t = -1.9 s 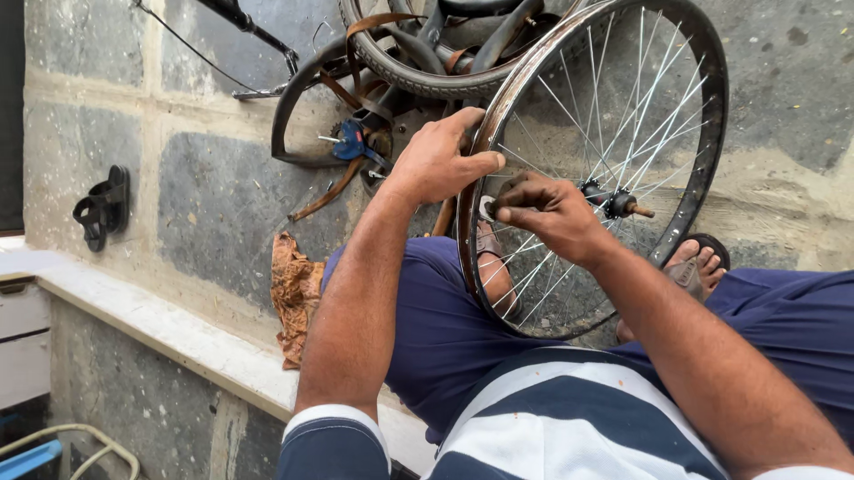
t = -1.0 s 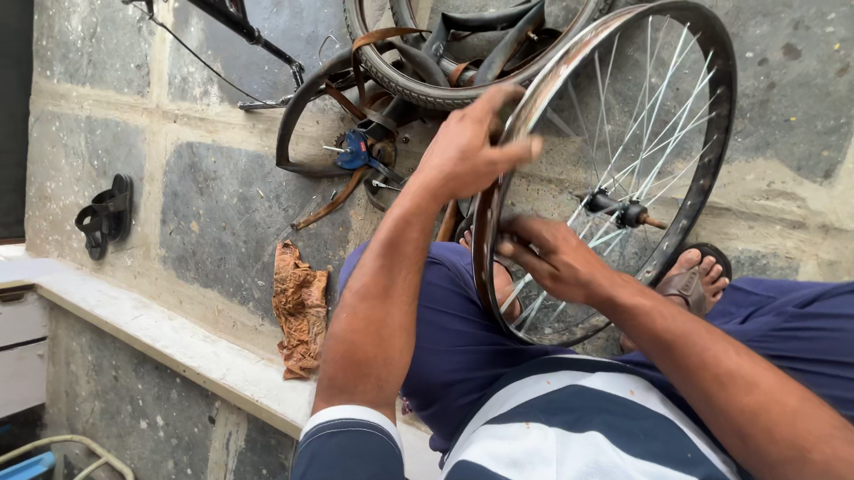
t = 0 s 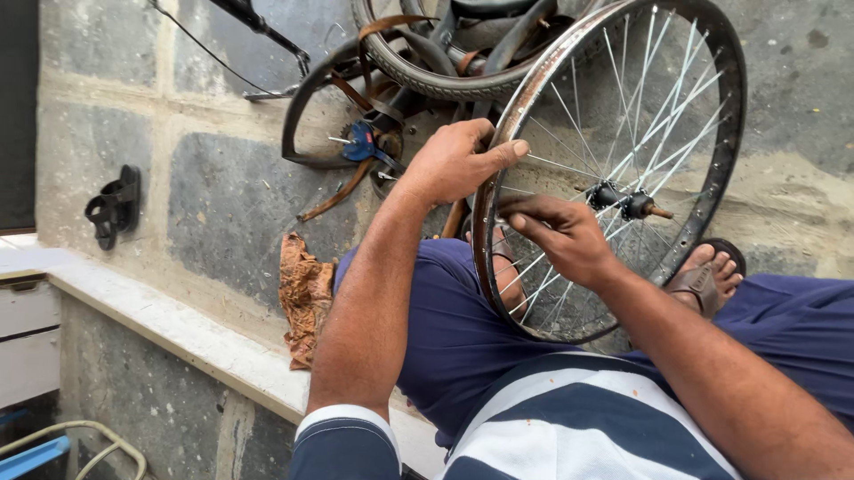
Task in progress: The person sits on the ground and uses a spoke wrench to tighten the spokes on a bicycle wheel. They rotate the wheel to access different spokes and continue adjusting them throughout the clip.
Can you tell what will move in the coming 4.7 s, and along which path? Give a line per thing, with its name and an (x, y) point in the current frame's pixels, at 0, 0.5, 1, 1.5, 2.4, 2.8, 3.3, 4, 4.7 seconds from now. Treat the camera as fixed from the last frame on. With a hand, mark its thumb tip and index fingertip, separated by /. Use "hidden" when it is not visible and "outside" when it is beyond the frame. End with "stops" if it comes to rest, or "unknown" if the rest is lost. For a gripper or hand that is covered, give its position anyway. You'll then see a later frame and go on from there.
small round metal spoke wrench: (506, 220) (503, 218) (502, 218) (502, 221) (502, 224) (511, 253) (499, 216) (498, 220) (501, 223)
left hand: (528, 146)/(498, 155) (523, 147)/(494, 157) (524, 149)/(497, 156) (524, 150)/(495, 159) (527, 137)/(497, 149) (520, 168)/(499, 157) (517, 159)/(482, 170) (520, 141)/(486, 161) (523, 142)/(484, 162)
right hand: (517, 221)/(502, 211) (499, 227)/(494, 219) (497, 236)/(508, 215) (505, 240)/(509, 202) (495, 244)/(490, 204) (514, 266)/(511, 249) (509, 215)/(499, 208) (504, 237)/(504, 207) (501, 234)/(506, 207)

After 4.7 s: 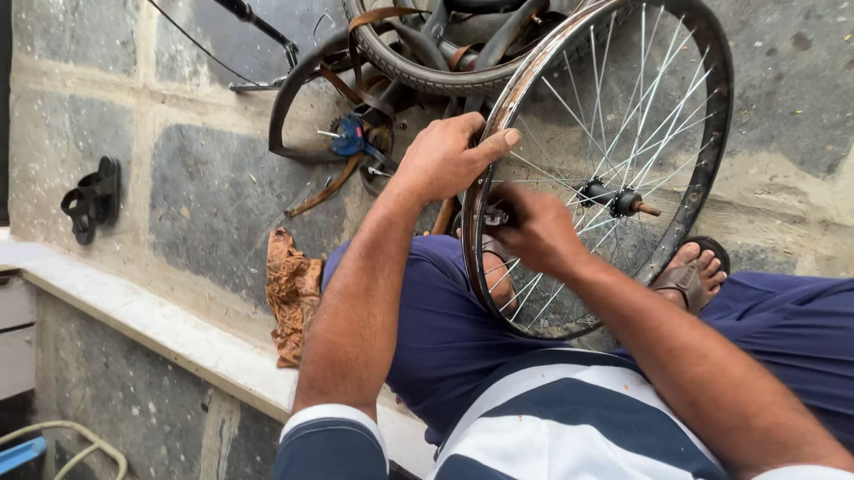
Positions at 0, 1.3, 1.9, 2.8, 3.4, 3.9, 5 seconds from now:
small round metal spoke wrench: (495, 216) (494, 212) (496, 211) (510, 207) (493, 221) stops
right hand: (494, 228)/(500, 200) (490, 221)/(490, 216) (484, 223)/(488, 194) (508, 228)/(508, 213) (495, 240)/(495, 211) (496, 233)/(489, 223) (487, 236)/(477, 213)

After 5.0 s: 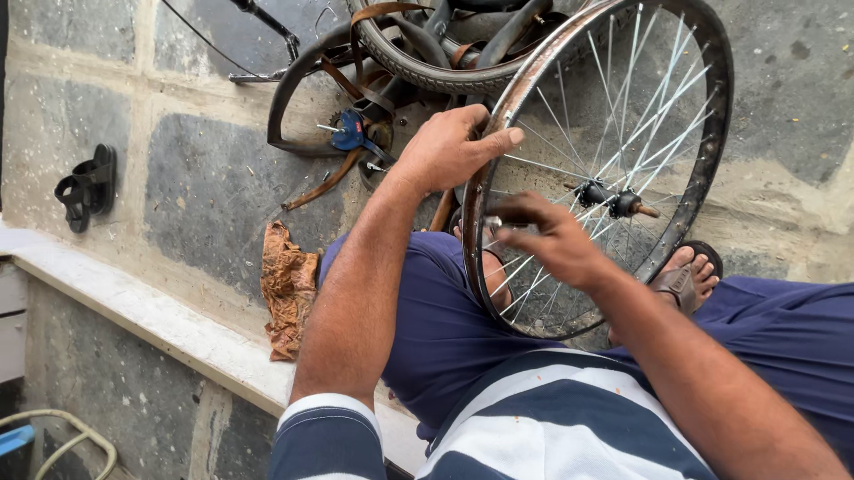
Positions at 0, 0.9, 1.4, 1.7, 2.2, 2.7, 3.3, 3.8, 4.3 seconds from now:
spoked bicycle wheel without tire: (607, 197) (608, 199) (604, 202) (587, 205) (610, 195) (609, 195) (607, 196) (607, 196) (614, 197)
small round metal spoke wrench: (492, 223) (493, 223) (496, 226) (483, 240) (519, 206) (499, 216) stops
left hand: (522, 136)/(488, 150) (522, 138)/(489, 151) (524, 140)/(488, 150) (526, 111)/(503, 98) (517, 140)/(491, 140) (518, 142)/(489, 149) (516, 139)/(487, 148) (515, 143)/(486, 148) (520, 146)/(486, 151)
right hand: (491, 235)/(481, 212) (487, 241)/(498, 228) (489, 237)/(498, 208) (489, 247)/(484, 224) (518, 228)/(522, 209) (488, 229)/(494, 207) (486, 238)/(483, 203) (487, 235)/(497, 210) (507, 239)/(507, 207)

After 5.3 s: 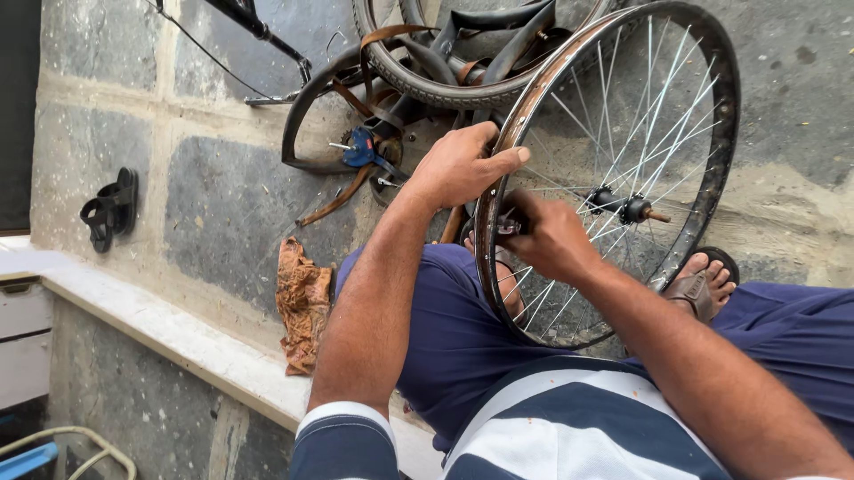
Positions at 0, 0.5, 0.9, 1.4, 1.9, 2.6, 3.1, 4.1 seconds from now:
left hand: (529, 155)/(494, 161) (528, 155)/(498, 160) (527, 155)/(499, 163) (527, 151)/(500, 156) (552, 135)/(524, 97) (537, 151)/(503, 161) stops
right hand: (509, 238)/(515, 213) (502, 238)/(498, 220) (504, 235)/(502, 227) (516, 233)/(513, 226) (502, 252)/(502, 223) (515, 221)/(509, 207) (507, 240)/(508, 202) (507, 236)/(513, 215)

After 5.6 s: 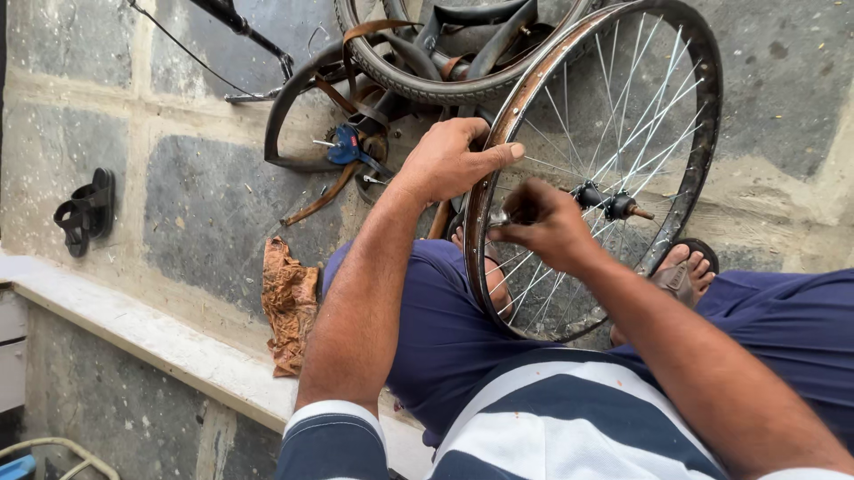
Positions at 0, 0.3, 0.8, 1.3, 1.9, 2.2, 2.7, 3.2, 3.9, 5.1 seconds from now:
small round metal spoke wrench: (498, 217) (499, 214) (501, 215) (495, 215) (512, 200) (493, 208) (493, 209) (495, 211) (495, 209) (526, 207)
left hand: (524, 150)/(494, 156) (520, 150)/(490, 159) (522, 148)/(493, 154) (539, 113)/(507, 88) (515, 134)/(489, 151) (516, 136)/(486, 153) (518, 142)/(483, 160) (517, 141)/(483, 160) (517, 143)/(485, 160) (548, 139)/(515, 139)
right hand: (494, 235)/(505, 214) (497, 222)/(495, 218) (501, 228)/(505, 223) (489, 228)/(494, 201) (514, 222)/(515, 203) (502, 207)/(493, 201) (485, 221)/(490, 212) (493, 227)/(503, 202) (489, 228)/(500, 204) (514, 222)/(512, 191)

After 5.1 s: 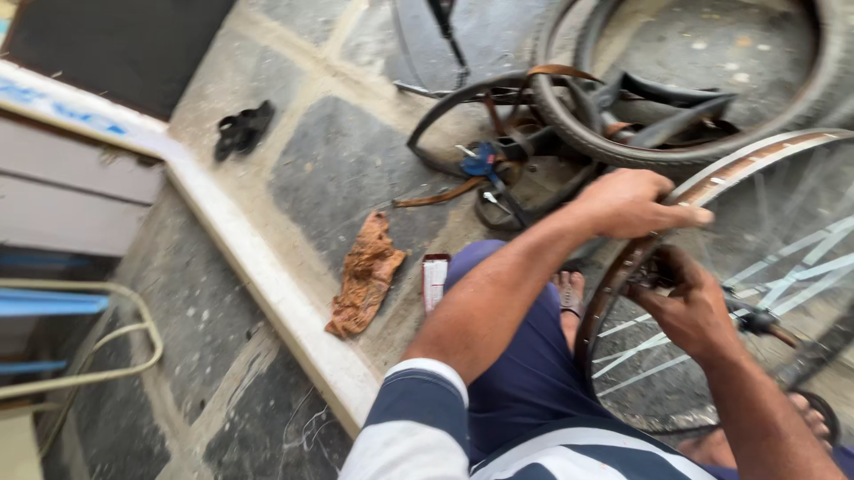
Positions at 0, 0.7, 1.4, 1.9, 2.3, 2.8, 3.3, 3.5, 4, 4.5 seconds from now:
spoked bicycle wheel without tire: (737, 311) (755, 307) (763, 299) (757, 300) (753, 301) (750, 303) (754, 299) (748, 304) stops
small round metal spoke wrench: (650, 276) (631, 270) (637, 287) (632, 269) (626, 273) (628, 277) (622, 275) stops
left hand: (712, 222)/(665, 212) (695, 218)/(644, 220) (683, 224)/(646, 218) (686, 222)/(640, 227) (689, 202)/(639, 227) (674, 197)/(643, 219) (673, 197)/(643, 215) (665, 196)/(636, 215) (665, 196)/(640, 215) (670, 198)/(644, 212)
right hand: (632, 285)/(640, 257) (616, 284)/(633, 251) (639, 310)/(642, 291) (646, 277)/(635, 263) (618, 288)/(628, 261) (625, 284)/(623, 271) (611, 294)/(623, 273) (616, 288)/(621, 262) (612, 285)/(617, 273) (613, 290)/(623, 265)

